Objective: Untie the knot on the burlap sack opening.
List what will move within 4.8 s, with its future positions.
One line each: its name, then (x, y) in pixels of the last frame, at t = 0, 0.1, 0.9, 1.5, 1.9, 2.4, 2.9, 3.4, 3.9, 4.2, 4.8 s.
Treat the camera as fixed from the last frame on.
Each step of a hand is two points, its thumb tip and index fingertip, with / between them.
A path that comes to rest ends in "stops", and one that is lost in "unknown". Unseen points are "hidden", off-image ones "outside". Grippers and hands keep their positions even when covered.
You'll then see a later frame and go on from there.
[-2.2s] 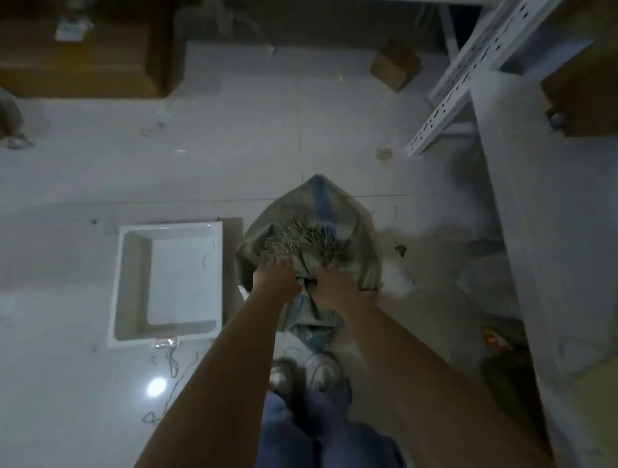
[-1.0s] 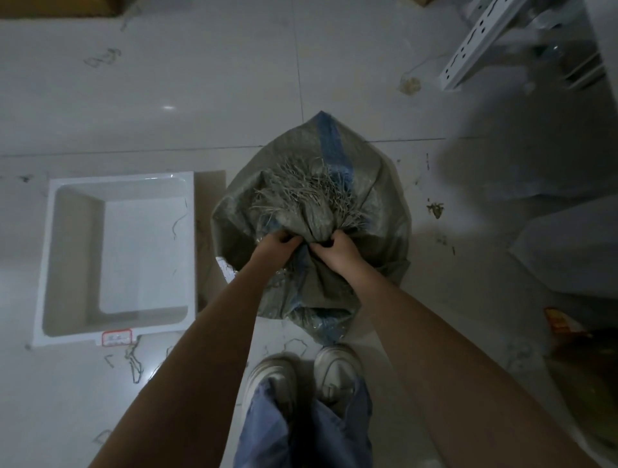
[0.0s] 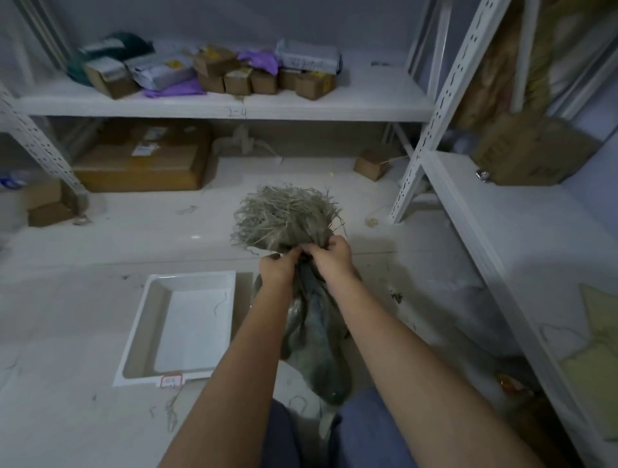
gray-green woven sack with blue stripe: (309, 294) (309, 295) (319, 281) (331, 279) (334, 262) (337, 260) (340, 261) (321, 269) (328, 267) stops
thin white tie rope: hidden hidden (324, 233) (329, 232) (335, 221) (340, 214) (342, 218) (335, 220) stops
left hand: (305, 249)/(295, 257) (306, 251)/(298, 258) (306, 207)/(293, 232) (327, 215)/(332, 215) (333, 223)/(324, 210) (325, 220)/(330, 218) (334, 222)/(334, 208) (328, 224)/(331, 208) (334, 221)/(335, 208) (331, 223)/(334, 212) (329, 222)/(333, 221)
right hand: (301, 247)/(313, 245) (309, 254)/(311, 249) (338, 225)/(347, 222) (330, 231)/(339, 228) (344, 210)/(345, 216) (342, 238)/(344, 215) (330, 231)/(344, 214) (410, 189)/(420, 207) (339, 217)/(336, 208) (333, 220)/(331, 214) (336, 221)/(333, 219)

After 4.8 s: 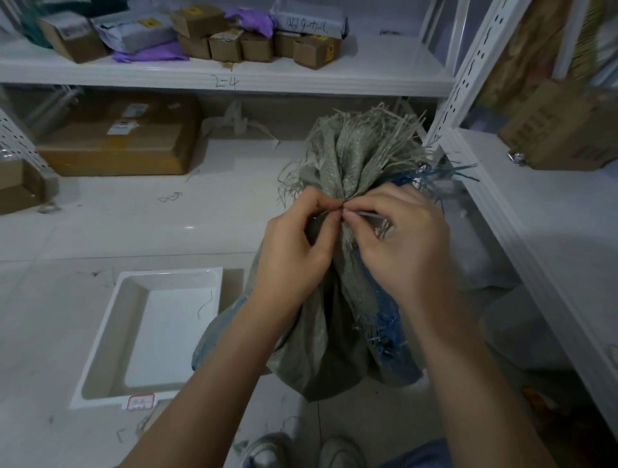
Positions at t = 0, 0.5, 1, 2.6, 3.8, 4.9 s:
gray-green woven sack with blue stripe: (333, 275) (339, 279) (333, 264) (335, 267) (349, 274) (349, 278)
thin white tie rope: (346, 209) (345, 207) (354, 204) (348, 213) (345, 214) (326, 221)
left hand: (338, 209)/(343, 208) (329, 207)/(336, 205) (348, 213)/(351, 197) (345, 211)/(344, 219) (359, 217)/(360, 214) (346, 208)/(347, 212)
right hand: (347, 208)/(342, 206) (349, 205)/(347, 203) (360, 208)/(354, 205) (371, 215)/(370, 198) (364, 220)/(363, 212) (352, 229)/(367, 207)

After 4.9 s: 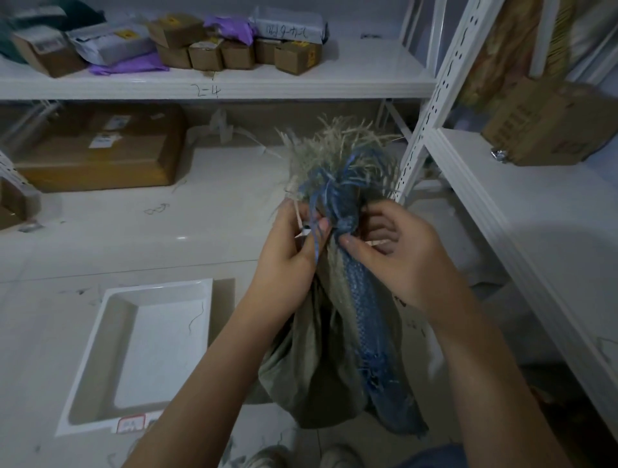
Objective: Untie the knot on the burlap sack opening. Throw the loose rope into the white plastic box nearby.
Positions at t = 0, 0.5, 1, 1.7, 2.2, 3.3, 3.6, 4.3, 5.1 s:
gray-green woven sack with blue stripe: (338, 285) (329, 263) (314, 326) (310, 326) (311, 313) (312, 319) stops
thin white tie rope: (307, 232) hidden hidden (272, 308) (254, 296) (182, 335) (162, 357) hidden hidden
left hand: (328, 217)/(328, 222) (328, 239)/(318, 242) (311, 314)/(310, 308) (259, 287)/(261, 296) (240, 285)/(246, 294) (167, 321)/(172, 328) (152, 349)/(154, 353) (148, 383)/(150, 382) (212, 322)/(212, 325)
right hand: (335, 238)/(348, 215) (347, 212)/(333, 225) (313, 317)/(320, 305) (322, 316)/(332, 309) (263, 298)/(256, 304) (183, 318)/(181, 325) (166, 354)/(171, 345) (173, 367)/(175, 365) (239, 302)/(240, 300)

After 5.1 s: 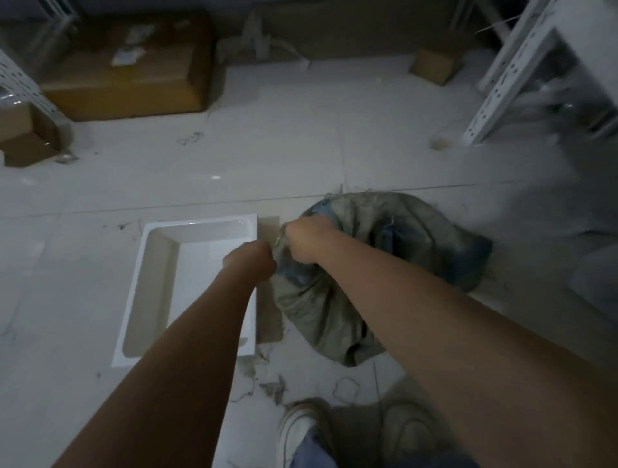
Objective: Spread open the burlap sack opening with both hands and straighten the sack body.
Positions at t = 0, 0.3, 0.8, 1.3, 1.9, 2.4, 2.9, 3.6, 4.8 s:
gray-green woven sack with blue stripe: (372, 270) (361, 272) (365, 272) (390, 263) (398, 324) (391, 325) (390, 307) (379, 283) (418, 233)
left hand: (262, 262)/(261, 265) (327, 232)/(321, 239) (345, 210)/(347, 231) (378, 136)/(391, 176) (503, 224)/(449, 270) (437, 235)/(440, 246) (466, 224)/(450, 206) (385, 172)/(390, 187) (283, 198)/(292, 206)
right hand: (295, 239)/(294, 238) (376, 226)/(381, 241) (372, 214)/(357, 231) (425, 164)/(429, 178) (441, 279)/(426, 257) (435, 230)/(426, 237) (442, 216)/(462, 227) (475, 197)/(480, 188) outside/(587, 110)

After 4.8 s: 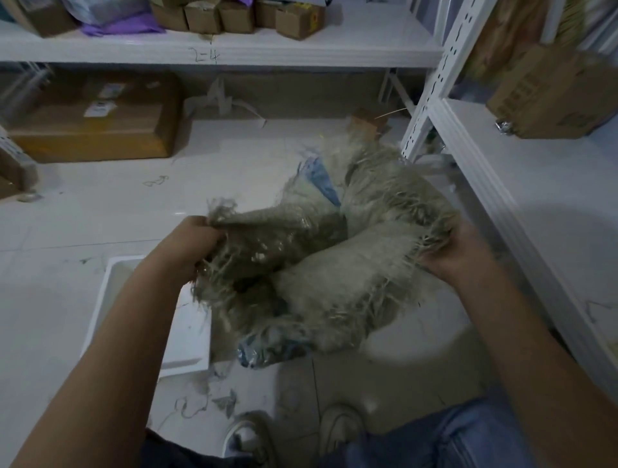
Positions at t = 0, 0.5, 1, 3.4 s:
gray-green woven sack with blue stripe: (328, 261) (331, 275) (354, 296) (302, 344)
left hand: (225, 237)/(232, 243) (200, 258)/(207, 270) (297, 274)/(292, 254) (276, 253)/(258, 246)

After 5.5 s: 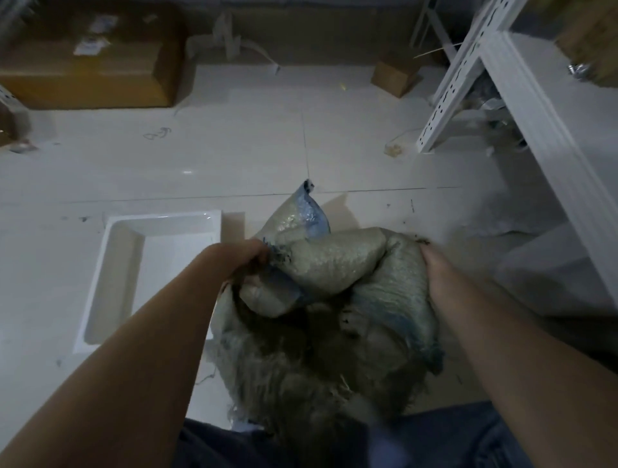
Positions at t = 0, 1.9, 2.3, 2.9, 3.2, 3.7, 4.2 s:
gray-green woven sack with blue stripe: (323, 323) (337, 300) (337, 289) (333, 305) (336, 286) (331, 302) (327, 304)
left hand: (269, 263)/(262, 265) (279, 228)/(288, 238) (322, 258)/(321, 216) (307, 239)/(310, 224) (277, 217)/(282, 214) (272, 227)/(272, 235) (319, 349)/(322, 308)

